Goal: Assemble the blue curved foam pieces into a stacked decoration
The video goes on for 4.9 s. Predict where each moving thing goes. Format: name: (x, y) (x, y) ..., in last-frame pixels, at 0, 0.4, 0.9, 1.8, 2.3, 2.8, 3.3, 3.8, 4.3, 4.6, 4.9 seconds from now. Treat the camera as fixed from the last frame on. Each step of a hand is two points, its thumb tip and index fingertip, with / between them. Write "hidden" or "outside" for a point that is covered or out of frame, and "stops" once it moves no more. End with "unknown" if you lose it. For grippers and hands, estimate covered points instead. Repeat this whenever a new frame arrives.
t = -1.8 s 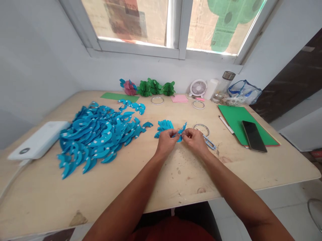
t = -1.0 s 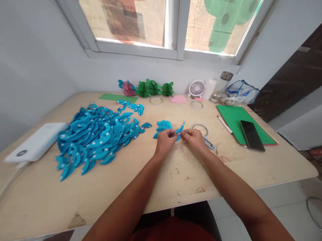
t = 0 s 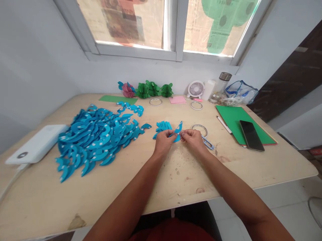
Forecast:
blue curved foam piece: (178, 132) (177, 131) (179, 131) (179, 133) (182, 139) (185, 135) (185, 130) hidden hidden hidden hidden
blue and silver utility knife: (208, 143) (208, 143) (208, 143) (208, 143) (208, 143) (208, 143) (208, 143) (208, 143) (208, 143) (208, 143) (198, 134)
left hand: (177, 135)/(178, 135) (177, 134)/(177, 134) (180, 134)/(179, 134) (178, 132)/(176, 134) (183, 137)/(181, 140) (185, 140)/(184, 144) (179, 133)/(181, 131) (111, 135)/(112, 129) (137, 144)/(131, 134) (133, 139)/(126, 131) (146, 139)/(148, 135)
right hand: (181, 134)/(179, 136) (183, 133)/(181, 134) (181, 134)/(182, 136) (183, 130)/(181, 134) (186, 127)/(185, 130) (187, 126)/(186, 128) (197, 122)/(192, 124) (195, 124)/(191, 122) (194, 125)/(190, 123) (195, 125)/(191, 123) (204, 120)/(200, 118)

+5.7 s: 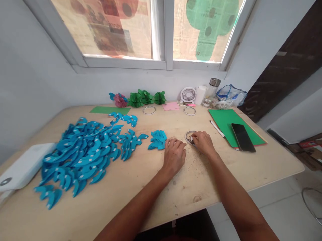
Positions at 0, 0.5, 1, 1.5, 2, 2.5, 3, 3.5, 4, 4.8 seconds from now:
left hand: (185, 150)/(188, 147) (193, 156)/(195, 147) stops

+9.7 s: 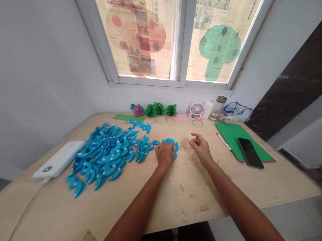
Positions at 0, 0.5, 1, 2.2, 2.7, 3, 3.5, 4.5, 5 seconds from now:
left hand: (173, 149)/(174, 151) (182, 152)/(180, 150) (183, 150)/(181, 147) (182, 151)/(182, 149) stops
right hand: (190, 142)/(192, 135) (186, 145)/(188, 137) (183, 148)/(185, 139) (183, 148)/(184, 139) (183, 148)/(184, 140) (183, 149)/(184, 140) (182, 149)/(182, 140) (182, 150)/(182, 139) (183, 148)/(185, 138)

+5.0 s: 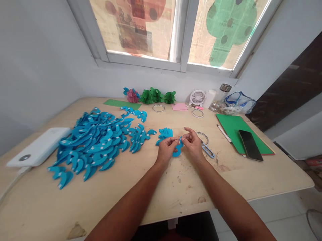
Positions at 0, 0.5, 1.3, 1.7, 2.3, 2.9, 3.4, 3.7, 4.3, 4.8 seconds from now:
blue curved foam piece: (179, 148) (182, 147) (175, 136) stops
left hand: (180, 140)/(180, 142) (180, 145)/(182, 148) (174, 139)/(173, 137) (175, 138)/(174, 137) (177, 139)/(177, 141) stops
right hand: (182, 139)/(184, 128) (186, 136)/(189, 127) (179, 141)/(176, 139) stops

